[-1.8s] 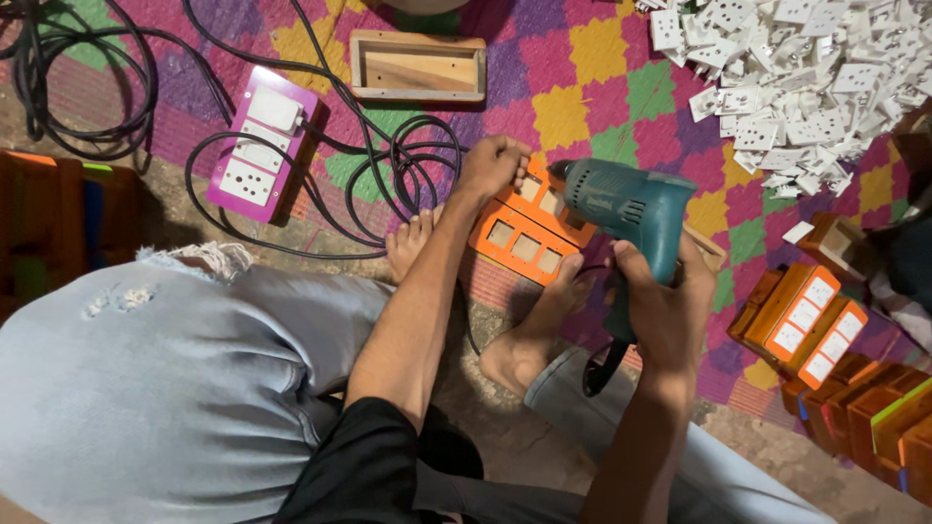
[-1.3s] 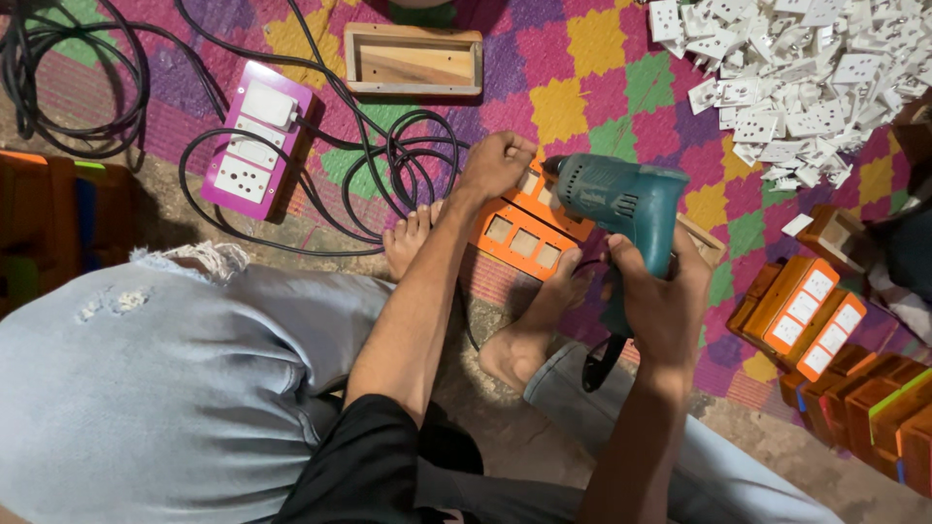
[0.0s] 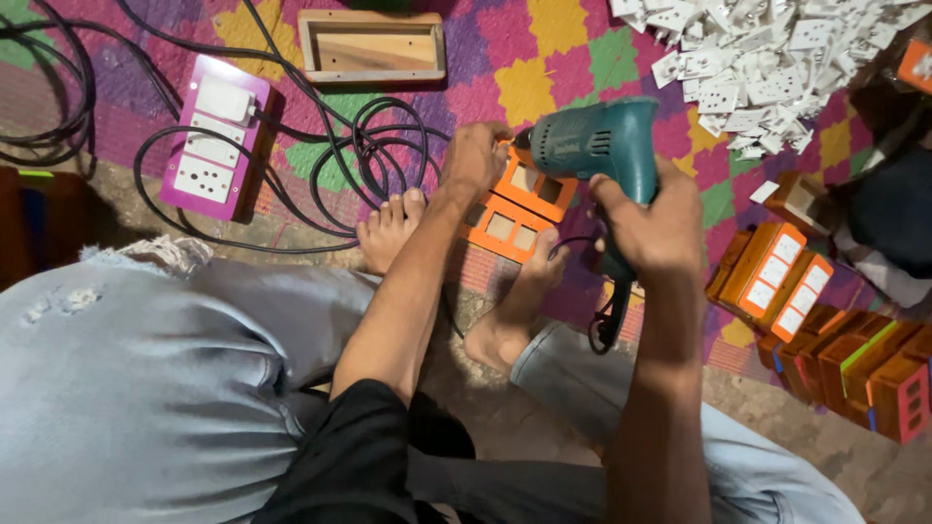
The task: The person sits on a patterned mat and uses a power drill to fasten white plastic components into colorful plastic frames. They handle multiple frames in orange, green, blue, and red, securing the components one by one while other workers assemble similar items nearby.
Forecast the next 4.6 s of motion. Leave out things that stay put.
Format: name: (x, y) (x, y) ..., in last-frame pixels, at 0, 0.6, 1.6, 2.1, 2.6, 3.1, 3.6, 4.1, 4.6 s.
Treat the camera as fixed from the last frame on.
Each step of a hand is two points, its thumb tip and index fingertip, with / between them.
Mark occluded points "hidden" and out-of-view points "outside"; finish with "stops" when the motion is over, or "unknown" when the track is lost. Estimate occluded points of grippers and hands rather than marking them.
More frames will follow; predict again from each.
teal power drill: (600, 146) (599, 303) (543, 304) (515, 308) (520, 330) (506, 305) (484, 291) (487, 292) (496, 293)
orange three-slot frame box: (534, 185) (534, 185) (530, 148) (534, 147) (538, 67) (572, 36) stops
orange three-slot frame box: (504, 229) (504, 229) (516, 204) (512, 198) (518, 123) (529, 132) (510, 88) (508, 95) (508, 96)
left hand: (506, 142)/(512, 128) (502, 103)/(504, 112) (558, 198)/(570, 168) (489, 222)/(544, 183) (554, 111)/(561, 86) (451, 142)/(478, 94) (489, 101)/(495, 86) (493, 110)/(487, 111) (493, 110)/(487, 107)
right hand: (604, 179)/(617, 177) (596, 349)/(622, 303) (535, 339)/(569, 286) (510, 340)/(541, 286) (512, 353)/(546, 297) (504, 341)/(526, 289) (490, 335)/(506, 270) (486, 334)/(507, 272) (492, 337)/(515, 270)

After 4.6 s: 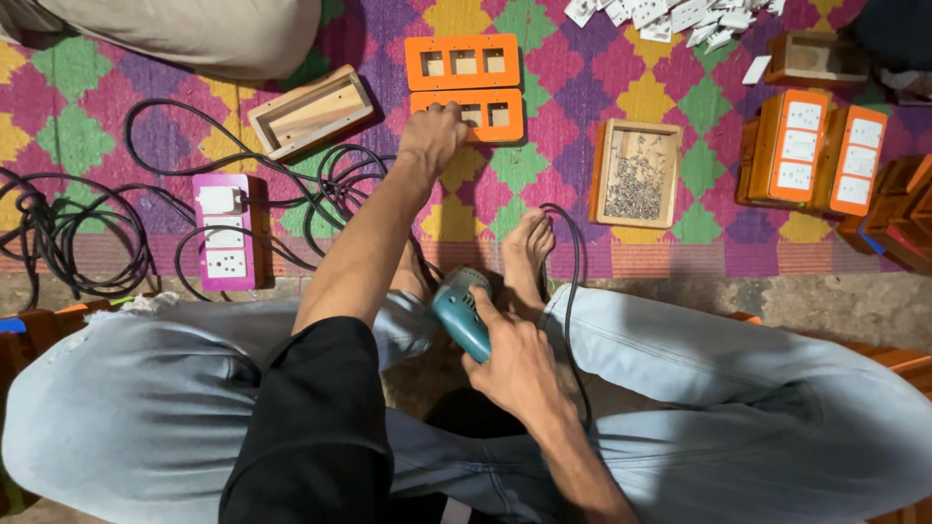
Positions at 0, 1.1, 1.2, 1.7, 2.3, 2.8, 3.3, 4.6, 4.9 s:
teal power drill: (465, 313) (455, 317) (458, 316) (486, 267) (481, 276) (480, 260) (504, 269) (604, 167) (610, 176)
orange three-slot frame box: (467, 115) (454, 88) (448, 100) (454, 82) stops
lime green three-slot frame box: hidden hidden hidden outside outside outside (117, 75) (437, 171) (434, 171)
blue three-slot frame box: hidden hidden hidden outside outside outside (276, 153) (449, 221) (450, 222)
left hand: (454, 135)/(451, 133) (446, 97)/(447, 88) (433, 104)/(435, 90) outside outside outside (372, 199)/(364, 50) (479, 197)/(483, 169) (459, 223)/(484, 173)
right hand: (473, 355)/(478, 285) (462, 344)/(463, 275) (463, 343)/(468, 274) (484, 301)/(494, 239) (481, 311)/(487, 254) (479, 297)/(492, 238) (502, 312)/(527, 255) (643, 189)/(643, 150) (635, 204)/(627, 158)

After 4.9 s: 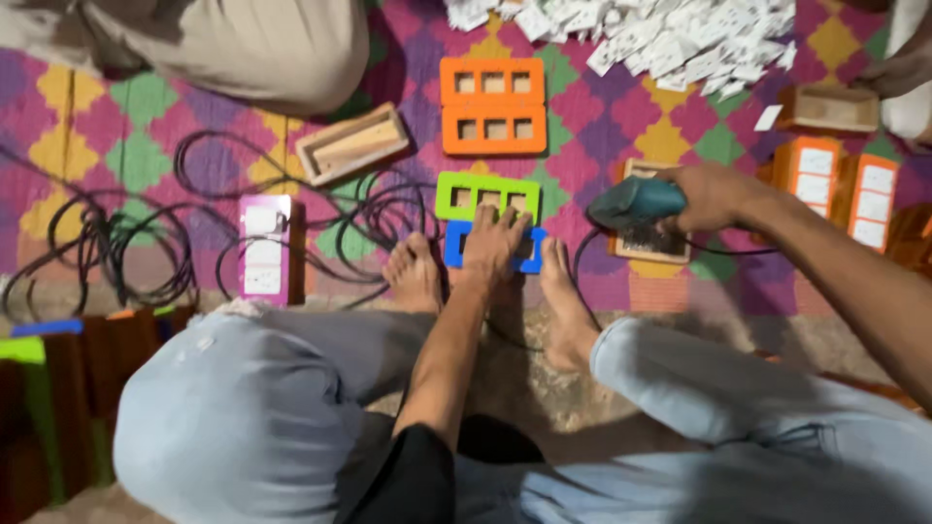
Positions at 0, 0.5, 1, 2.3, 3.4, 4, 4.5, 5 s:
teal power drill: (641, 204) (620, 184) (623, 172) (565, 136) (571, 195) stops
lime green three-slot frame box: (488, 198) (494, 186) stops
blue three-slot frame box: (494, 247) (496, 233) (509, 235) stops
left hand: (500, 250)/(524, 206) (514, 248)/(534, 197) (534, 237)/(532, 214) (522, 181)/(527, 167) (481, 154)/(490, 160) (517, 194)/(515, 189) (517, 203)/(520, 196) (516, 204)/(521, 197)
right hand: (665, 226)/(654, 189) (643, 201)/(639, 167) (632, 181)/(646, 132) (577, 162)/(589, 92) (583, 225)/(585, 156) (588, 224)/(598, 152) (582, 222)/(592, 148) (582, 224)/(587, 154)

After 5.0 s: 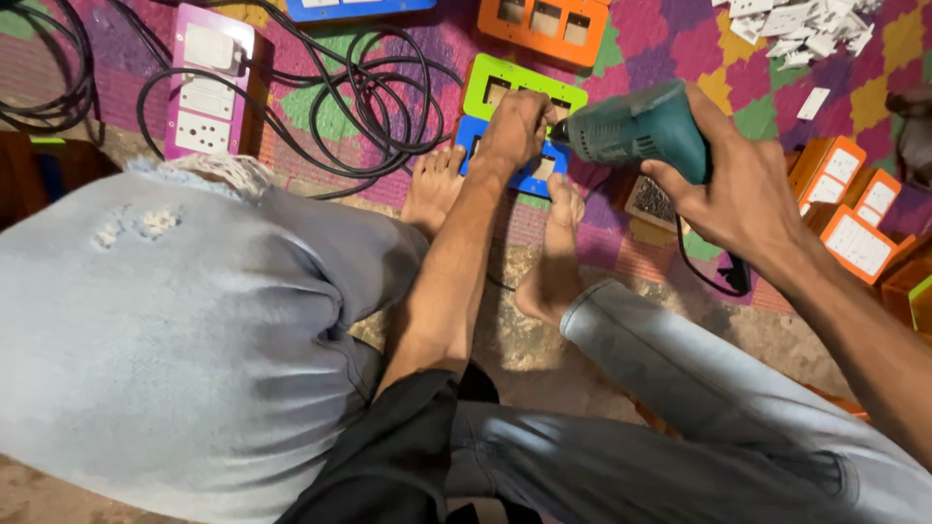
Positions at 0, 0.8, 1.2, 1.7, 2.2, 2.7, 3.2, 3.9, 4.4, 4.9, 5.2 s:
teal power drill: (645, 128) (641, 157) (643, 125) (649, 128) (642, 139) (641, 141) (649, 122) (643, 139) (626, 180) (620, 147) (640, 140)
left hand: (536, 123)/(545, 117) (534, 117)/(545, 112) (541, 123)/(549, 114) (540, 120)/(546, 114) (544, 116)/(552, 105) (553, 83)/(542, 91) (513, 105)/(518, 112) (568, 152)/(580, 154) (562, 159)/(569, 166) (524, 169)/(512, 171) (551, 166)/(551, 148)
right hand: (653, 170)/(691, 83) (650, 180)/(673, 87) (649, 173)/(679, 89) (655, 169)/(676, 91) (647, 183)/(668, 107) (644, 183)/(686, 101) (663, 169)/(697, 104) (661, 172)/(677, 102) (659, 211)/(655, 160) (649, 196)/(682, 177) (657, 195)/(690, 163)

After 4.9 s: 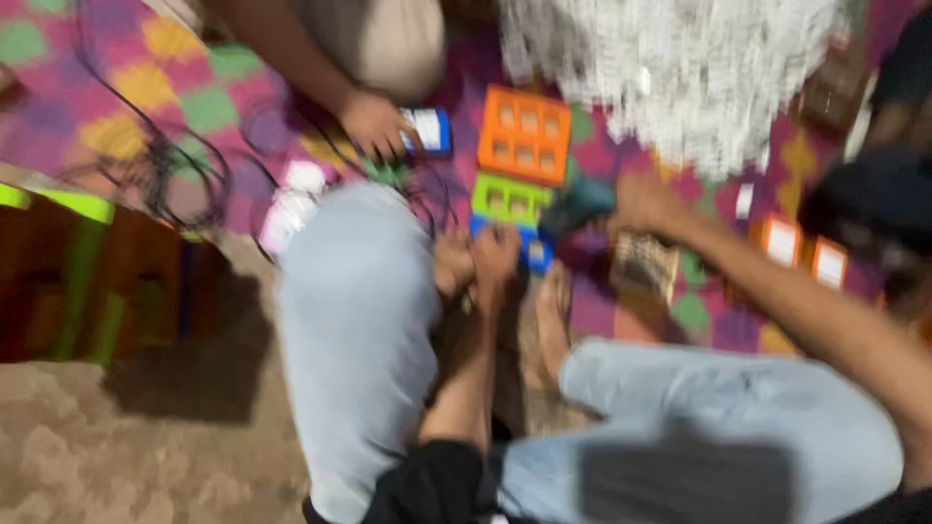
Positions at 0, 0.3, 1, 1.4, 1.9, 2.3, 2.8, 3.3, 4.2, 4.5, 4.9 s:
teal power drill: (580, 204) (586, 192) (600, 190) (613, 198) (616, 217) (607, 184) (594, 187) (592, 189) (604, 197) (618, 216) (619, 222)
left hand: (514, 229)/(507, 236) (538, 232)/(536, 220) (533, 231)/(534, 225) (531, 227)/(531, 226) (537, 243)/(530, 236) (531, 236)/(528, 228) (535, 240)/(532, 227) (534, 239)/(533, 226) (527, 221)/(512, 205) (527, 237)/(523, 233) (525, 236)/(520, 233)
right hand: (609, 234)/(632, 219) (608, 226)/(628, 203) (616, 220)/(626, 198) (626, 224)/(645, 204) (622, 237)/(637, 218) (617, 206)/(640, 167) (603, 208)/(622, 170) (599, 208)/(618, 169) (611, 210)/(619, 166) (625, 228)/(641, 191) (630, 233)/(647, 203)

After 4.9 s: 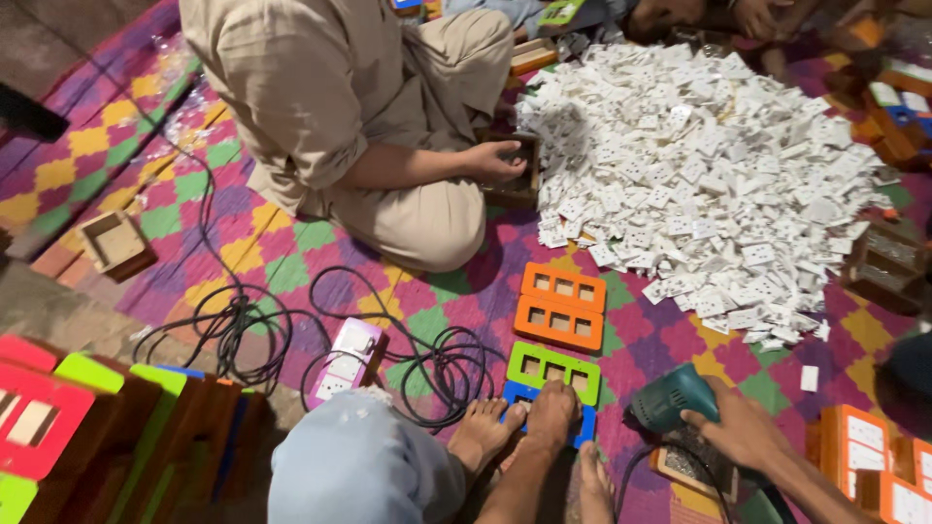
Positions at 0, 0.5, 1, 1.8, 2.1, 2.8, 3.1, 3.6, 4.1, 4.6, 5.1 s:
teal power drill: (673, 400) (668, 397) (667, 396) (665, 399) (666, 396) (658, 381) (639, 359) (635, 365) (638, 365) stops
left hand: (574, 402)/(569, 399) (577, 402)/(571, 398) (587, 413)/(589, 416) (598, 417)/(598, 411) (604, 412)/(594, 406) (580, 396)/(579, 386) stops
right hand: (686, 415)/(701, 381) (684, 416)/(696, 377) (679, 416)/(689, 370) (679, 416)/(688, 374) (681, 415)/(690, 370) (677, 404)/(667, 348) (663, 393)/(653, 340) (652, 395)/(645, 345) (658, 396)/(655, 343) (667, 399)/(668, 345) (663, 402)/(665, 352)

